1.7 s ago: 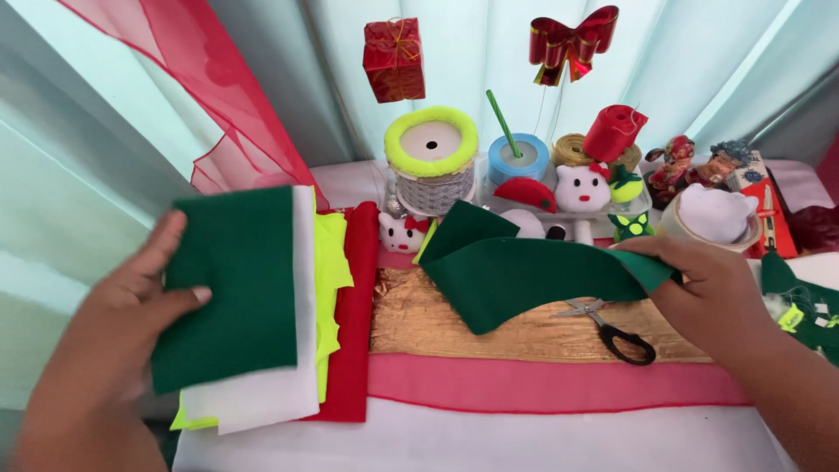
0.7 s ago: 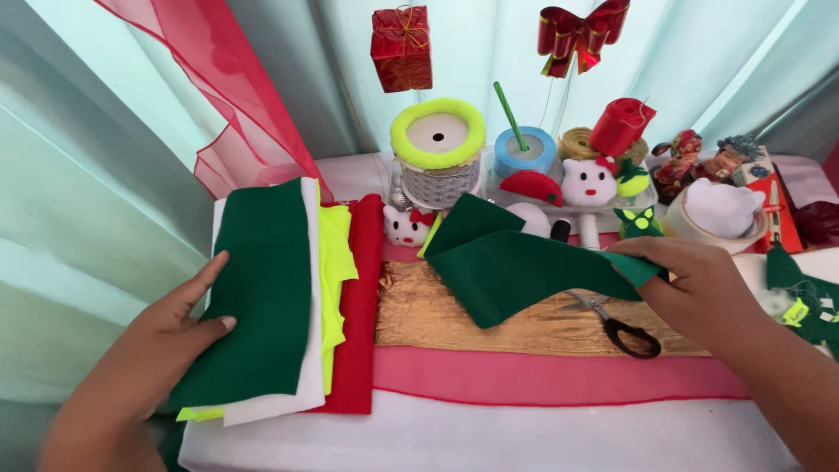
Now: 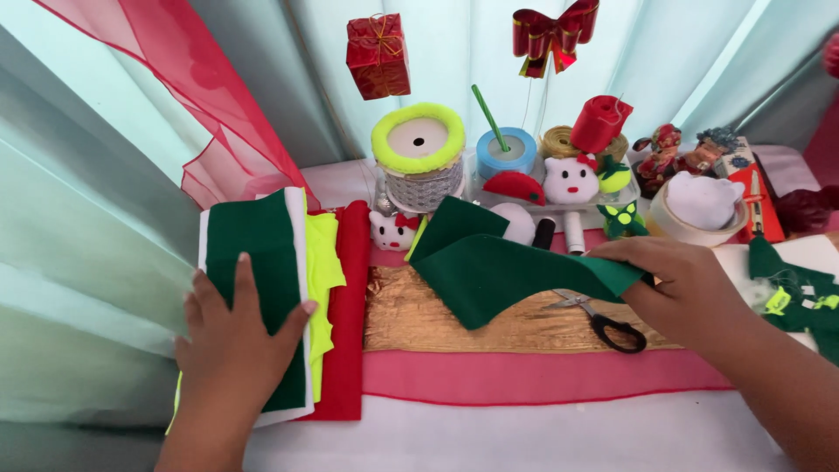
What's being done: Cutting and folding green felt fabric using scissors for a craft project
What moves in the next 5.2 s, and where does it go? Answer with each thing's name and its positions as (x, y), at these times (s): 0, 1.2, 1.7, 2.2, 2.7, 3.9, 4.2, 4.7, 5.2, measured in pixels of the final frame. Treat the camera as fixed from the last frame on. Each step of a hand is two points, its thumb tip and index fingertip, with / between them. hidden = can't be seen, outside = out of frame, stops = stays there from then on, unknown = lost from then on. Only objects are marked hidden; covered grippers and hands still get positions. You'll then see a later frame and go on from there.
dark green felt sheet: (262, 295) (265, 311) (270, 310) (234, 285) (273, 301) stops
white felt sheet: (302, 286) (314, 312) (320, 311) (284, 293) (310, 304) (326, 299) stops
neon yellow felt sheet: (320, 291) (320, 291) (320, 291) (312, 300) (331, 310) (340, 307) stops
sheer red fabric drape: (220, 98) (220, 98) (220, 98) (220, 98) (220, 98) (203, 76) (186, 48) (136, 20) (79, 121)
left hand: (308, 302)/(239, 259) (248, 286)/(204, 260) (252, 284)/(231, 261) (203, 267)/(211, 252) (236, 279)/(202, 238) (320, 159)/(285, 126) (300, 141)/(272, 117) (204, 112)/(163, 49) (111, 199)/(105, 203)
right hand: (638, 284)/(594, 252) (637, 291)/(590, 262) (637, 288)/(591, 260) (637, 290)/(590, 261) (637, 289)/(593, 264) (641, 290)/(594, 261) (636, 291)/(592, 265) stops

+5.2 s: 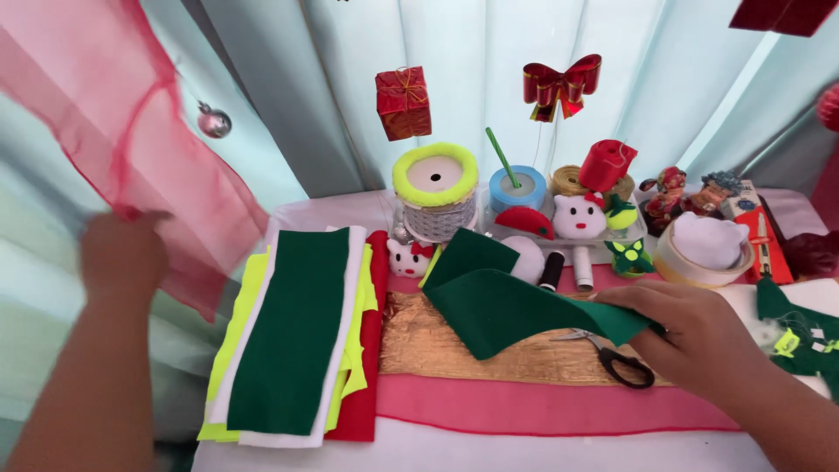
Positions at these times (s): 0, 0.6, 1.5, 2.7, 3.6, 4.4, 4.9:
long dark green felt strip: (514, 308) (516, 303) (609, 311) (532, 317) (567, 243) (565, 267) (545, 314)
sheer red fabric drape: (138, 151) (246, 151) stops
left hand: (156, 219)/(150, 223) (310, 282)/(345, 283) (502, 327)/(481, 322) (445, 309)/(471, 296) (400, 234)/(385, 204) (397, 233)/(399, 225) (432, 267)/(432, 249)
right hand: (635, 321)/(597, 297) (628, 321)/(594, 297) (749, 280)/(740, 264) (666, 305)/(642, 307) (749, 216)/(747, 188) (762, 215)/(779, 201) (681, 285)/(688, 248)

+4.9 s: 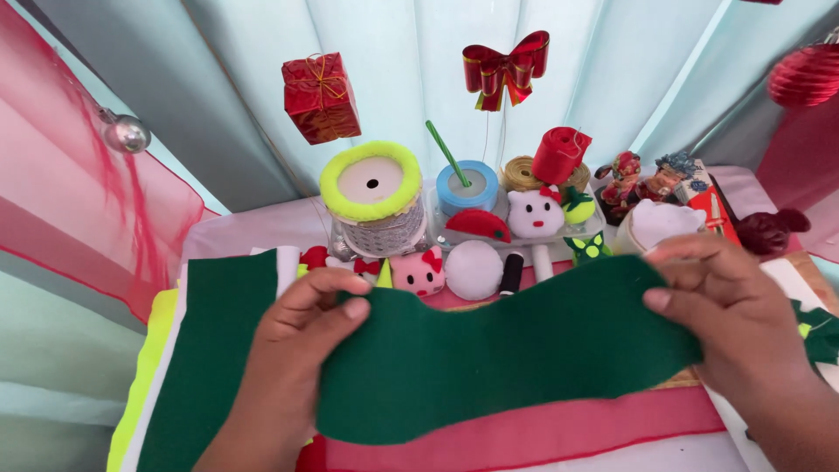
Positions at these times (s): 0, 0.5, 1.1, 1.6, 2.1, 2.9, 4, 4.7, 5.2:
long dark green felt strip: (505, 351) (498, 391) (502, 412) (494, 353) (497, 351) (496, 353) (591, 345) (604, 398) (516, 358)
left hand: (367, 310)/(365, 287) (487, 379)/(509, 370) (480, 415)/(492, 404) (398, 315)/(397, 292) (409, 319)/(412, 302) (398, 316)/(403, 297) (398, 322)/(416, 283) (507, 413)/(496, 314) (475, 352)/(442, 377)
right hand: (649, 298)/(654, 257) (543, 447)/(518, 382) (549, 429)/(547, 409) (587, 351)/(565, 316) (609, 345)/(607, 323) (592, 338)/(591, 323) (633, 299)/(630, 287) (541, 325)/(530, 304) (587, 416)/(580, 427)

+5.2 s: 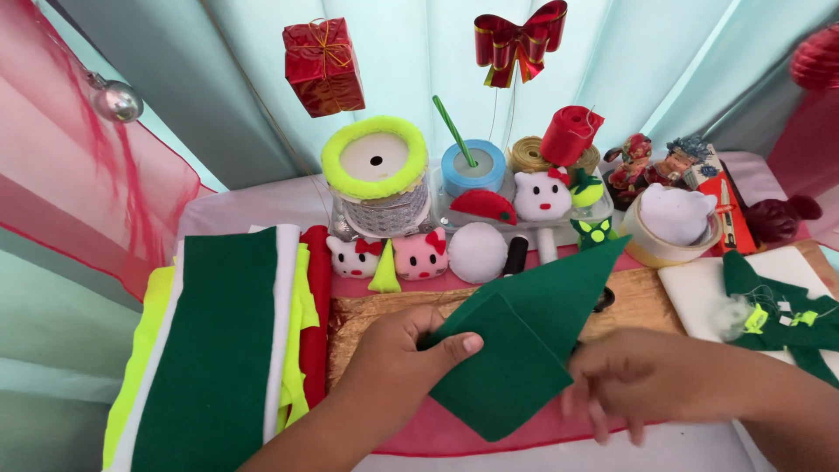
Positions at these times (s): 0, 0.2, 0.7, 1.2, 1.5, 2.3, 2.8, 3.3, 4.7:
long dark green felt strip: (522, 341) (521, 357) (528, 371) (442, 460) (474, 385) (462, 368) (470, 379) (471, 376) (484, 387)
black-handled scissors: (603, 300) (603, 300) (603, 300) (603, 300) (571, 336) (592, 342) (588, 357) (588, 356) (582, 364)
left hand: (480, 334)/(445, 358) (485, 341)/(440, 366) (506, 401)/(502, 302) (427, 465)/(431, 452) (450, 330)/(464, 330) (434, 298)/(412, 344) (445, 315)/(430, 348) (446, 315)/(434, 353) (463, 329)/(433, 369)
right hand: (590, 400)/(582, 410) (552, 391)/(566, 372) (567, 363)/(559, 363) (595, 323)/(578, 308) (596, 358)/(565, 304) (580, 379)/(568, 337) (584, 394)/(564, 352) (587, 397)/(564, 353) (584, 407)/(561, 358)

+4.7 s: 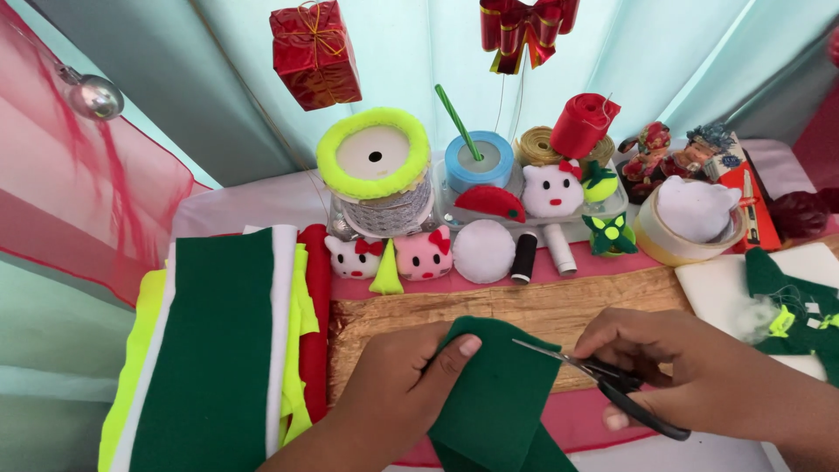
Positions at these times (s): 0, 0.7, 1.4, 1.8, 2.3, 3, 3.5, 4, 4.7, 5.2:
long dark green felt strip: (496, 400) (491, 390) (508, 403) (507, 400) (508, 401) (518, 411) (524, 420) (528, 423) stops
black-handled scissors: (600, 374) (599, 367) (595, 381) (591, 373) (590, 373) (586, 379) (587, 388) (581, 389) (582, 394) (575, 389)
left hand: (472, 338)/(441, 379) (454, 318)/(448, 366) (474, 343)/(443, 388) (469, 339)/(438, 384) (471, 339)/(441, 385) (486, 353)/(450, 395) (498, 363)/(463, 404) (504, 371)/(471, 410) (511, 378)/(470, 416) (512, 376)/(473, 414)
right hand: (601, 417)/(575, 364) (601, 414)/(573, 362) (597, 419)/(546, 337) (598, 415)/(549, 340) (596, 415)/(546, 334) (597, 395)/(545, 341) (591, 421)/(536, 329) (582, 429)/(533, 339) (584, 436)/(534, 335) (579, 428)/(530, 341)

